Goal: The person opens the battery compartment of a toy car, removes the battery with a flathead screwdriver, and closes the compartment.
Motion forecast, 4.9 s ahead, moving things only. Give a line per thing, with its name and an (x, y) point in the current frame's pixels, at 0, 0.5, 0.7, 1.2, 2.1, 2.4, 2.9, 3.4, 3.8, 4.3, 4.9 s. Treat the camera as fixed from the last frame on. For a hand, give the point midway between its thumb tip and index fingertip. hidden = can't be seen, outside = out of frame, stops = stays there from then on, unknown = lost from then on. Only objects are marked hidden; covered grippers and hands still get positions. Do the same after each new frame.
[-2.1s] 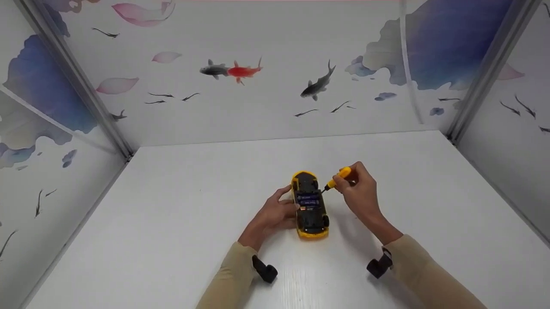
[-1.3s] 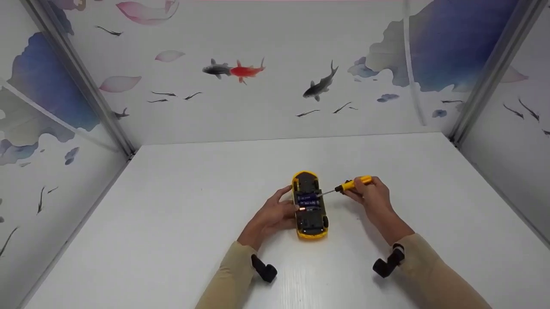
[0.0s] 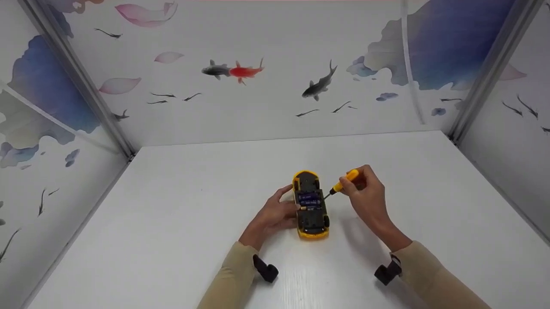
yellow-handled screwdriver: (341, 184) (341, 185) (344, 185) (350, 191) (342, 188) (340, 190) (346, 191) (351, 195) (362, 188) (375, 188) (382, 180)
right hand: (347, 179) (347, 180) (352, 180) (361, 183) (350, 181) (348, 184) (354, 184) (362, 188) (371, 175) (384, 176) (388, 167)

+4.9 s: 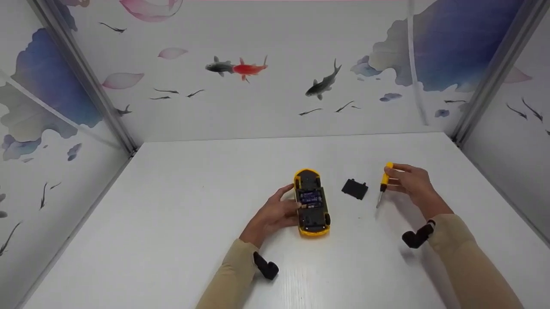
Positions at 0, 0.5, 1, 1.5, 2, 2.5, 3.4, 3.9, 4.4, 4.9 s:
yellow toy car: (311, 203) (312, 203) (311, 203) (312, 203) (312, 203) (312, 204) (315, 206) (317, 206) (327, 186) (323, 181)
yellow-handled screwdriver: (385, 180) (393, 188) stops
left hand: (301, 195) (301, 196) (301, 196) (300, 196) (300, 196) (302, 196) (309, 195) (309, 195) (303, 187) (295, 183)
right hand: (391, 168) (397, 177) (399, 181) (400, 181) (386, 171) (361, 170) (334, 175) (336, 173) (358, 165) (358, 168)

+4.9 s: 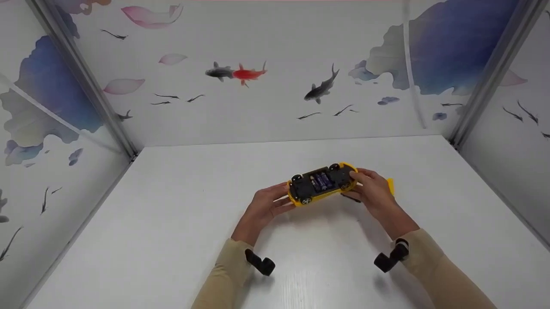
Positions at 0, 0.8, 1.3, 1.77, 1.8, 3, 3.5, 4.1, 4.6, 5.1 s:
yellow toy car: (322, 184) (320, 190) (318, 194) (316, 196) (316, 196) (313, 205) stops
black and gold battery: (316, 184) (316, 184) (316, 184) (316, 184) (316, 184) (316, 184) (301, 205) stops
left hand: (294, 186) (296, 189) (294, 191) (294, 193) (294, 193) (294, 201) stops
right hand: (356, 171) (353, 180) (350, 185) (348, 186) (347, 186) (325, 191) (311, 204) (310, 207) stops

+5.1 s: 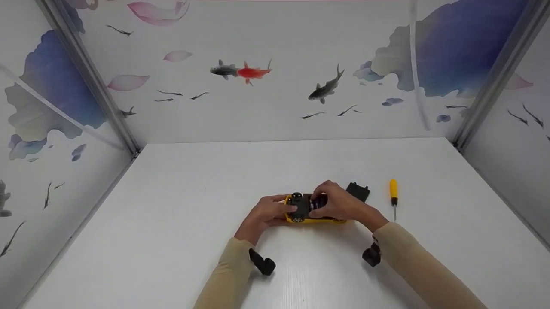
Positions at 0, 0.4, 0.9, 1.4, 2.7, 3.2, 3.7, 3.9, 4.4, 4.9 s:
black and gold battery: (313, 204) (314, 203) (315, 204) (321, 204) (358, 201) (366, 208) (366, 210) (366, 208) (367, 218) hidden
right hand: (313, 209) (316, 206) (317, 206) (323, 204) (358, 201) (367, 209) (367, 211) (366, 209) (344, 199) (318, 201)

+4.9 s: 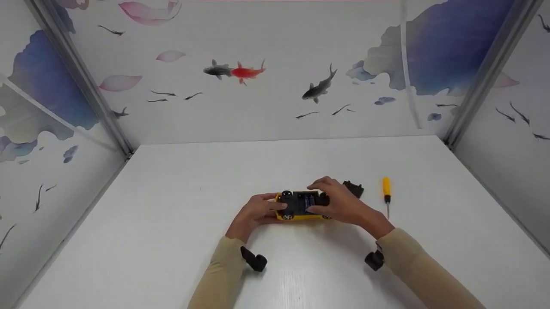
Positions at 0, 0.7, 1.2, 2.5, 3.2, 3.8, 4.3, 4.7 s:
purple battery: (308, 202) (308, 202) (308, 201) (309, 203) (310, 205) (317, 198) (332, 196) (347, 195)
right hand: (312, 200) (309, 206) (309, 205) (309, 209) (310, 211) (319, 199) (332, 197) (347, 197)

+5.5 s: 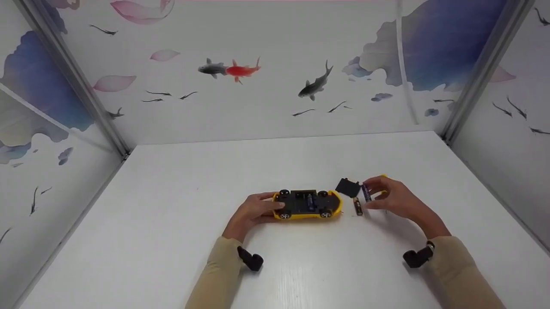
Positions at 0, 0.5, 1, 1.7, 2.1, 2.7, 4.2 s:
purple battery: (366, 193) (365, 200) (364, 204) (364, 205) (362, 204) hidden hidden
right hand: (365, 195) (365, 202) (364, 206) (364, 207) (360, 203) (336, 196) (314, 203)

